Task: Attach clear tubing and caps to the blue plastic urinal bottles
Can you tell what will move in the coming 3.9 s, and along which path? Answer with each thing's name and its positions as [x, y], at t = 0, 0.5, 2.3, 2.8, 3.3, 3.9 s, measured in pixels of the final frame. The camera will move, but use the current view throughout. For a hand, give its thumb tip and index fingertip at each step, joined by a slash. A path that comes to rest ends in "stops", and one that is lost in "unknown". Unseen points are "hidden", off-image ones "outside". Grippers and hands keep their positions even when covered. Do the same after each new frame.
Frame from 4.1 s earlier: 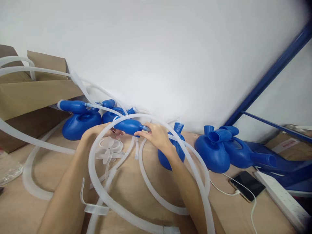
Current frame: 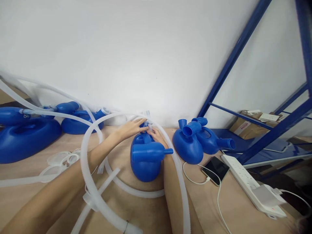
blue plastic urinal bottle: [146, 164] [144, 163] [148, 168] [145, 172] [142, 165] [142, 165]
blue funnel attachment: [149, 153] [149, 153] [155, 160] [154, 166] [144, 155] [144, 155]
clear corrugated tube with clip: [87, 172] [84, 172] hidden hidden outside [53, 217]
clear plastic cap with strap: [145, 124] [146, 123] [140, 124] [136, 125] hidden hidden
left hand: [141, 129]/[148, 128] [143, 130]/[143, 130] [143, 123]/[137, 128] [140, 125]/[137, 128] [110, 122]/[96, 124] [81, 140]/[80, 150]

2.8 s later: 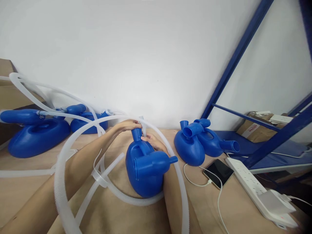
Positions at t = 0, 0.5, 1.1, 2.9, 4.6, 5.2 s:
blue plastic urinal bottle: [144, 171] [141, 164] [141, 164] [141, 164] [158, 153] [159, 152]
blue funnel attachment: [153, 164] [143, 154] [143, 154] [143, 154] [160, 142] [164, 139]
clear corrugated tube with clip: hidden [10, 210] [59, 208] [143, 212] [156, 195] [146, 201]
left hand: [141, 125]/[138, 129] [113, 122]/[99, 124] [86, 138]/[86, 148] unknown

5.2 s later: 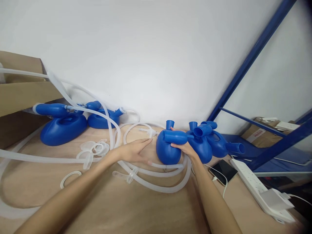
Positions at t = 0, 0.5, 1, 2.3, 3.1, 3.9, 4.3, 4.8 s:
blue urinal bottle with funnel: [102, 119] [102, 119] [102, 119] [112, 106] [133, 108] [169, 70] [167, 72] hidden
clear corrugated tube with connector cap: [27, 73] [27, 73] [27, 73] outside outside [104, 97] [104, 98] hidden
left hand: [150, 166]/[153, 139] [152, 150]/[153, 130] unknown
right hand: [171, 144]/[171, 128] [194, 138]/[182, 125] [148, 123]/[146, 121] [121, 100]/[123, 89] [141, 99]/[147, 89] [179, 57]/[195, 40] [171, 63]/[187, 41] unknown

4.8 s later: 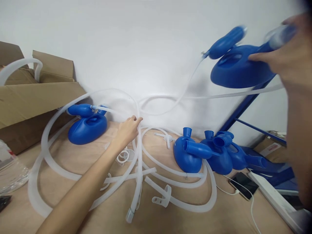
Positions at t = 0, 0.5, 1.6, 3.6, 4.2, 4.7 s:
clear corrugated tube with connector cap: hidden hidden [33, 101] [38, 154] [35, 158] [33, 166]
clear plastic cap with ring: hidden hidden [157, 120] [153, 117] stops
left hand: [133, 127]/[141, 121] [137, 121]/[137, 117] [139, 130]/[135, 131] [144, 128]/[138, 133] [145, 129]/[134, 136] [144, 127]/[131, 135]

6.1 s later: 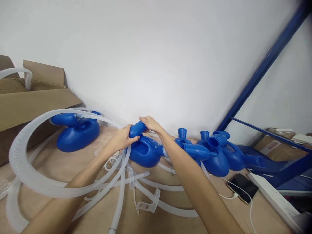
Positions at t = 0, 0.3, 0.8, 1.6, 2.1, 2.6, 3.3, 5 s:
clear plastic cap with ring: [145, 122] [147, 126] [145, 128] [142, 129] [146, 110] [144, 114] [140, 119] [135, 114]
right hand: [137, 115]/[140, 124] [140, 115]/[141, 124] [141, 126]/[151, 122] [141, 135]/[139, 130] [145, 109]/[140, 107] [122, 124]/[116, 125] [135, 117]/[136, 121] [129, 107]/[131, 110]

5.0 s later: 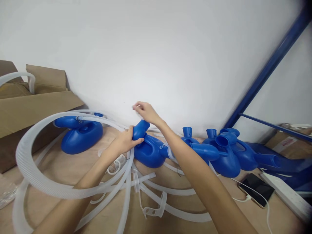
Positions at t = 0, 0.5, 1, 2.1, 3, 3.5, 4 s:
clear corrugated tube with connector cap: [24, 159] [24, 159] [24, 159] [24, 159] [59, 204] [64, 210] [64, 211]
clear plastic cap with ring: [138, 113] [107, 140] hidden hidden hidden hidden hidden
left hand: [142, 138]/[134, 131] [141, 138]/[138, 128] [143, 137]/[133, 134] [144, 138]/[137, 129] [143, 141]/[149, 135] stops
right hand: [131, 106]/[133, 110] [104, 137]/[108, 139] [164, 140]/[167, 143] [158, 150]/[155, 135] [177, 160]/[166, 142] [179, 160]/[167, 140] [173, 157]/[167, 152]

